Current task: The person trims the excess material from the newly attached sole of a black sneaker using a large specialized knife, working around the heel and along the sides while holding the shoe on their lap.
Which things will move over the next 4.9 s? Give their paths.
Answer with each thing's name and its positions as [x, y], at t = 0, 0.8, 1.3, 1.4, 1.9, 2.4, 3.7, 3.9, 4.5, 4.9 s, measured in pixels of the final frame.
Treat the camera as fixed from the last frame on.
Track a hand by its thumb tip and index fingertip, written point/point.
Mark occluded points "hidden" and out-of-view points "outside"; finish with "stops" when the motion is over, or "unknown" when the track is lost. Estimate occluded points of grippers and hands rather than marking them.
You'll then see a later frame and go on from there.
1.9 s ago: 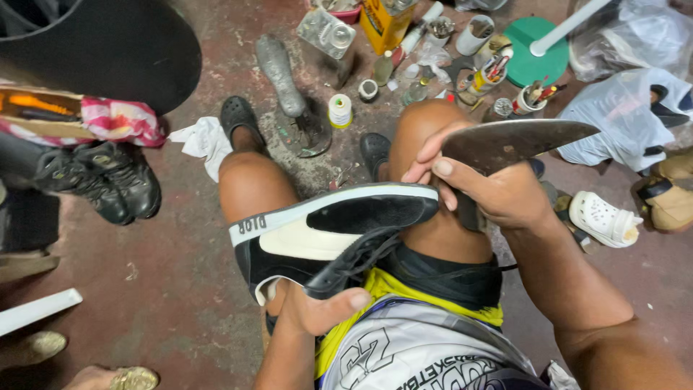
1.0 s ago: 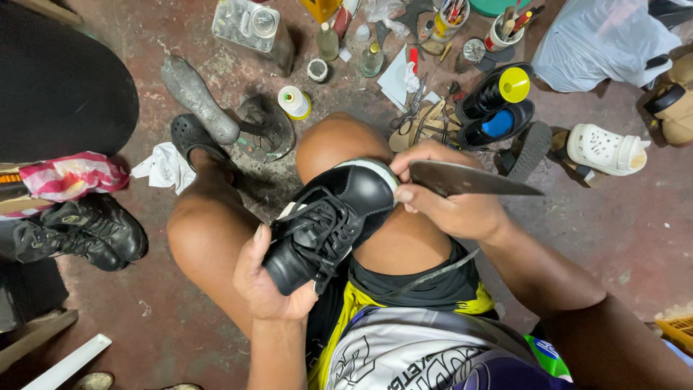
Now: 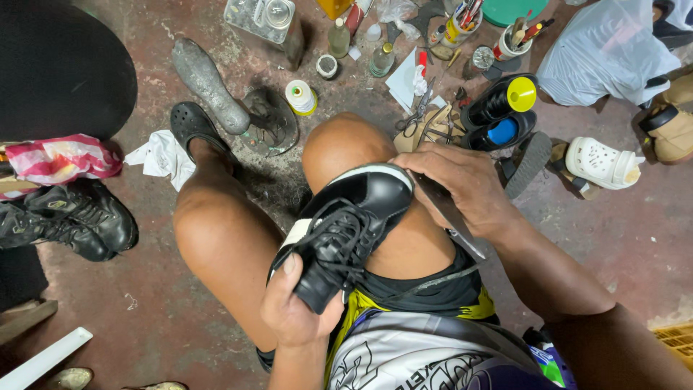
large curved-blade knife: [439, 204] [437, 211] [436, 202] [435, 198] [420, 172] [431, 197] [422, 185] [417, 177] [421, 189] [413, 175]
left hand: [290, 259]/[322, 221] [281, 252]/[315, 217] [295, 259]/[319, 225] [296, 260]/[321, 228] [300, 254]/[323, 218] [298, 249]/[325, 217] [314, 257]/[326, 219] [315, 261]/[327, 221] [322, 265]/[336, 224] [330, 268]/[346, 229]
right hand: [412, 186]/[400, 159] [420, 198]/[401, 167] [420, 191]/[403, 156] [419, 191]/[403, 154] [409, 170]/[404, 148] [418, 189]/[399, 158] [407, 181]/[404, 159] [403, 181]/[403, 155] [410, 191]/[412, 165] [409, 178]/[405, 156]

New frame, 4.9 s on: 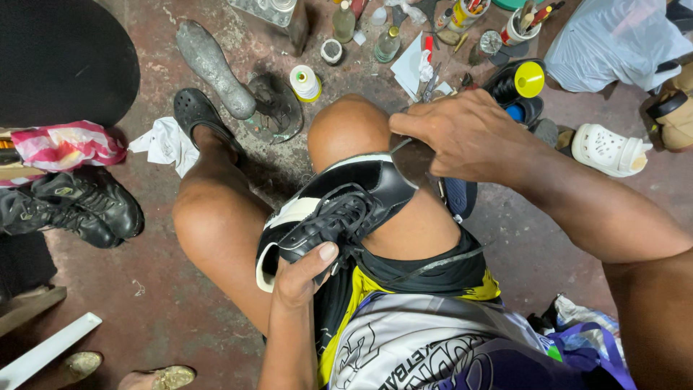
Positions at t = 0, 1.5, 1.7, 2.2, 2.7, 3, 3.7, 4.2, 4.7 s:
black and white sneaker: [335, 216] [333, 222] [333, 221] [332, 222] [337, 226] [336, 227] [362, 225] [336, 266] [332, 277]
large curved-blade knife: [414, 157] [438, 193] [434, 183] [437, 189] [414, 158] [462, 110] [473, 128] [465, 149] [410, 176]
left hand: [331, 251]/[347, 213] [354, 265]/[362, 223] [359, 264]/[364, 221] [356, 261]/[362, 221] [364, 265]/[367, 221] [358, 268]/[365, 222] [306, 252]/[341, 214] [375, 321]/[384, 275] [395, 323]/[395, 300]
right hand: [410, 160]/[405, 138] [430, 190]/[422, 160] [426, 182]/[417, 156] [437, 179]/[417, 157] [425, 158]/[411, 139] [423, 137]/[415, 140] [433, 196]/[412, 161] [426, 196]/[389, 190] [379, 240]/[362, 221]

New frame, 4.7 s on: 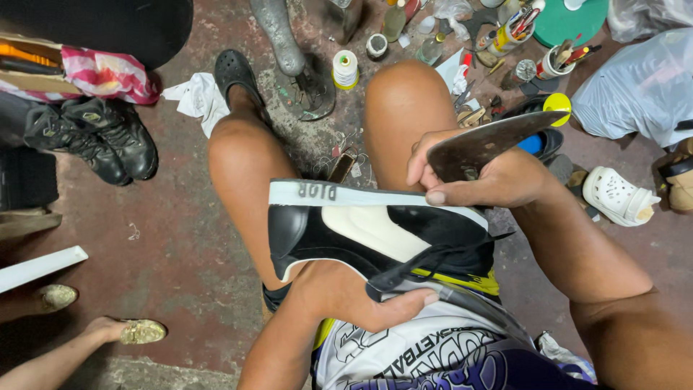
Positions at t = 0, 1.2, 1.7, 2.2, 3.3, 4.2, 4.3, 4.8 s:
black and white sneaker: [370, 234] [377, 254] [425, 266] [407, 254] [313, 168] [310, 162] stops
large curved-blade knife: [476, 149] [441, 182] [421, 174] [402, 178] [371, 231] [366, 221] stops
left hand: [417, 295]/[423, 271] [422, 354]/[395, 309] [315, 256]/[321, 234] [324, 225]/[343, 212] [249, 136]/[257, 130] [240, 137]/[253, 127] stops
right hand: [430, 205]/[416, 185] [416, 226]/[374, 191] [436, 212]/[383, 206] [407, 233]/[371, 239] [325, 140]/[300, 149] stops

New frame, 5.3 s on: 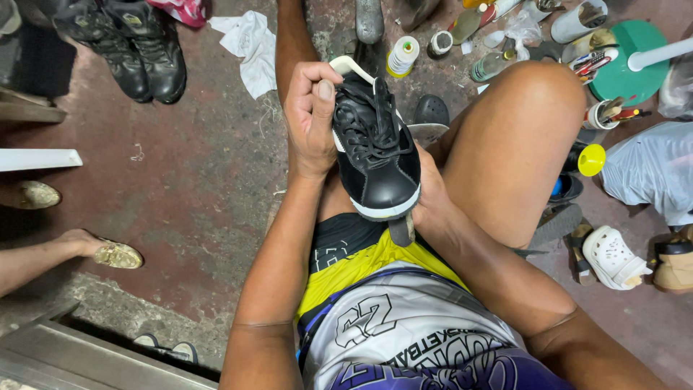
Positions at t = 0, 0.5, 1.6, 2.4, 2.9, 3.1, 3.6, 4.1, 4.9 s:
black and white sneaker: [375, 143] [385, 134] [366, 136] [363, 127] [371, 128] [368, 127] [371, 128] [373, 118] [365, 171]
large curved-blade knife: [404, 220] [414, 201] [407, 192] [409, 171] [417, 180] [418, 186] [418, 219] [415, 202] [438, 143]
left hand: [326, 85]/[335, 81] [312, 126]/[322, 103] [388, 184]/[361, 148] [349, 188]/[323, 188] [377, 204]/[348, 208] [388, 211]/[360, 217] [421, 193]/[362, 167] [405, 186]/[344, 150] [312, 95]/[295, 90]
right hand: [393, 123]/[368, 124] [410, 116]/[383, 115] [399, 124]/[373, 128] [413, 107]/[384, 118] [410, 100]/[379, 100] [406, 102]/[374, 103] [383, 125]/[362, 130] [402, 114]/[378, 118] [403, 163]/[399, 131]

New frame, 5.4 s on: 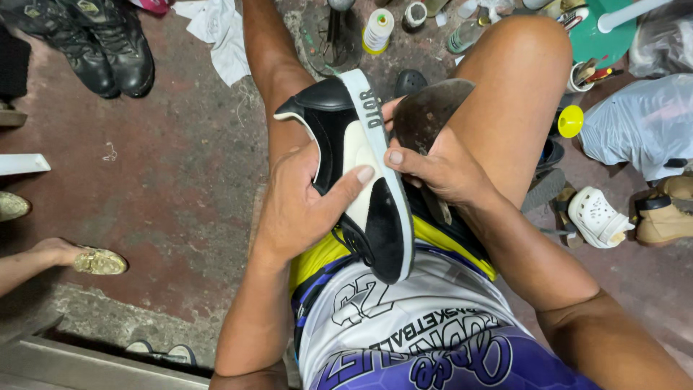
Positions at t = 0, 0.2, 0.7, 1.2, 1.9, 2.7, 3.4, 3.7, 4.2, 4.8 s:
black and white sneaker: [360, 173] [359, 180] [364, 170] [420, 208] [420, 200] [424, 205] stops
large curved-blade knife: [422, 128] [417, 135] [505, 131] [684, 136] [538, 157] [531, 141] [521, 153] [518, 153] [513, 158] [514, 165]
left hand: [365, 171]/[358, 152] [367, 174]/[358, 171] [384, 190]/[377, 179] [416, 192]/[424, 184] [422, 182]/[421, 153] [421, 176]/[423, 164] [415, 178]/[416, 170] [421, 178]/[422, 172] [416, 179]/[416, 176] [417, 180]/[416, 177]
right hand: [389, 155]/[380, 122] [397, 139]/[375, 127] [495, 129]/[467, 113] outside/[656, 65] [526, 144]/[516, 144] [464, 166]/[503, 165] [459, 181]/[502, 174] [455, 178]/[496, 172] [455, 184]/[496, 176] [463, 196]/[488, 180]

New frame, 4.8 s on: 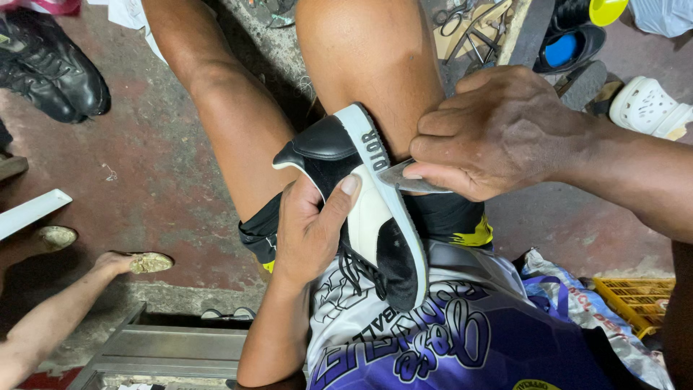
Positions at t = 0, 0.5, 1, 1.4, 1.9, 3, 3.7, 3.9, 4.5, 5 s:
large curved-blade knife: [471, 128] [466, 126] [473, 131] [465, 125] [471, 137] [468, 146] [476, 152] [468, 152] [476, 158] [476, 165]
right hand: [413, 178]/[442, 152] [403, 174]/[445, 155] [416, 181]/[451, 159] [402, 177]/[443, 156] [415, 184]/[451, 164] [414, 188]/[440, 169] [421, 195]/[451, 177] [412, 190]/[448, 175] [423, 198]/[448, 182] [425, 204]/[456, 187]

